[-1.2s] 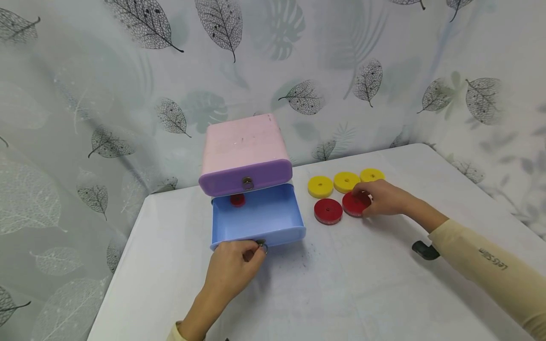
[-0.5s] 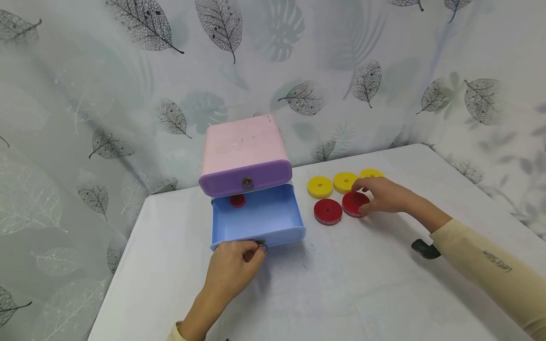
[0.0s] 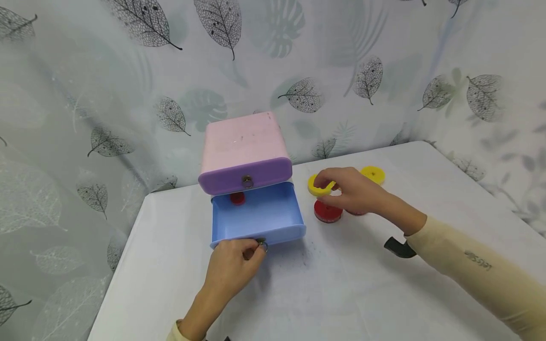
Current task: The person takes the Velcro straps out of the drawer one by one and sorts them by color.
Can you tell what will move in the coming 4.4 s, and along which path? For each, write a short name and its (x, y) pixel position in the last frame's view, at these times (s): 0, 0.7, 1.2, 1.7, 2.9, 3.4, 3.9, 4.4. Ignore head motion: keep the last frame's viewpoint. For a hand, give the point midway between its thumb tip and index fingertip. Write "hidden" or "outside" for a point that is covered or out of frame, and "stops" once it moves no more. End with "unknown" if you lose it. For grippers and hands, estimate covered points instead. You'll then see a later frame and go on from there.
small red Velcro roll: (237, 198) (237, 198) (237, 198) (237, 198) (254, 216) (257, 213) (259, 208) (262, 202)
left hand: (263, 254) (263, 253) (264, 255) (261, 261) (257, 263) (256, 262) (258, 259) (258, 257)
right hand: (321, 194) (278, 202) (257, 208) (251, 215) (258, 220) (261, 219) (262, 216) (267, 209)

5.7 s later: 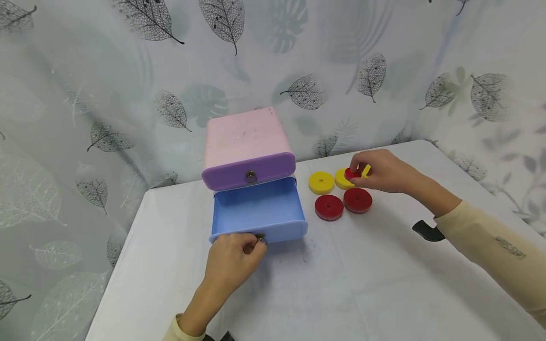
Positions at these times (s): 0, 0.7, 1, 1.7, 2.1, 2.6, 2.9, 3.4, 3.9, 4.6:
blue plastic drawer: (258, 214) (258, 214) (260, 213) (259, 208) (256, 204) (256, 199) (256, 194) stops
small red Velcro roll: (352, 174) (375, 176) (380, 180) (383, 189) (380, 196) stops
left hand: (261, 251) (261, 250) (261, 248) (260, 238) (261, 223) (261, 214) (261, 208) (258, 211) (262, 221) (266, 221)
right hand: (355, 180) (374, 178) (379, 181) (382, 190) (379, 197) (380, 200) (376, 193) (346, 189) (293, 202) (274, 208)

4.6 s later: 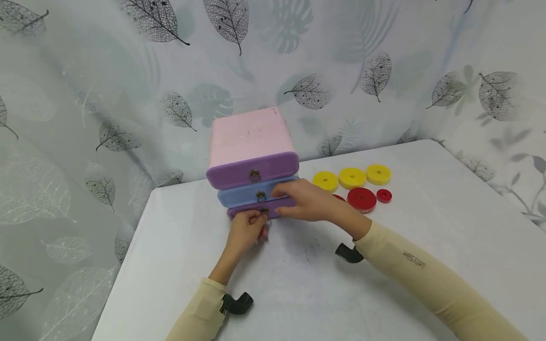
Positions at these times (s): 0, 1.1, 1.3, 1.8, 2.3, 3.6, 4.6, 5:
purple plastic drawer: (264, 208) (264, 219) (265, 220) (264, 224) (265, 225) stops
green Velcro roll: hidden (276, 214) (276, 214) (278, 218) (279, 219) (282, 218) (304, 208) (317, 208)
left hand: (269, 220) (268, 238) (268, 243) (267, 251) (267, 253) (269, 260) stops
right hand: (277, 207) (278, 208) (278, 212) (278, 225) (280, 224) (281, 221) (304, 211) (317, 209)

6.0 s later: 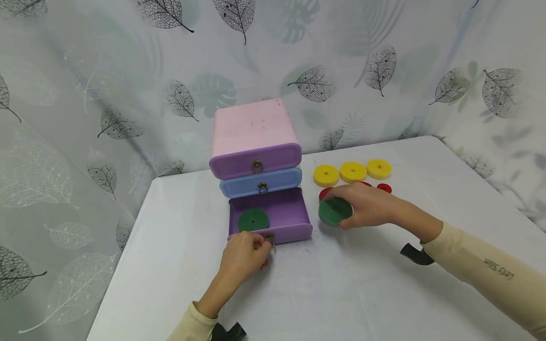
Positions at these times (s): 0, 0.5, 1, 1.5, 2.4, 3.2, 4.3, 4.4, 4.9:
green Velcro roll: (335, 211) (338, 215) (339, 222) (340, 225) (338, 223) (339, 213) stops
right hand: (335, 213) (337, 217) (339, 223) (339, 229) (339, 227) (285, 211) (259, 221) (259, 221) (254, 223)

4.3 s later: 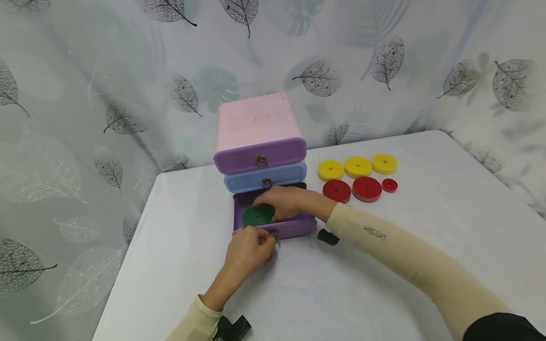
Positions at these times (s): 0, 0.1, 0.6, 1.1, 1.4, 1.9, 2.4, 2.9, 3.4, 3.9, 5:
purple plastic drawer: (274, 217) (274, 217) (274, 217) (274, 217) (274, 217) (274, 217) (274, 217) (274, 217) (274, 217) (275, 212) (273, 202)
green Velcro roll: (258, 217) (258, 216) (257, 216) (259, 213) (259, 212) (259, 211) (260, 208) (270, 206) (284, 198) (299, 194) (345, 186)
left hand: (274, 245) (275, 245) (274, 245) (273, 246) (272, 246) (272, 246) (272, 246) (273, 245) (272, 244) (274, 239) (275, 223)
right hand: (264, 216) (263, 217) (258, 219) (260, 217) (262, 217) (262, 217) (262, 215) (273, 214) (287, 208) (303, 202) (348, 194)

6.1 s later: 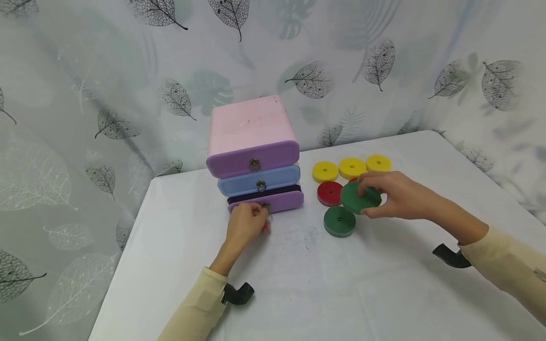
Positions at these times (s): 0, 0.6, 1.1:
green Velcro roll: (361, 197) (369, 202) (373, 208)
right hand: (364, 206) (372, 212) (376, 216)

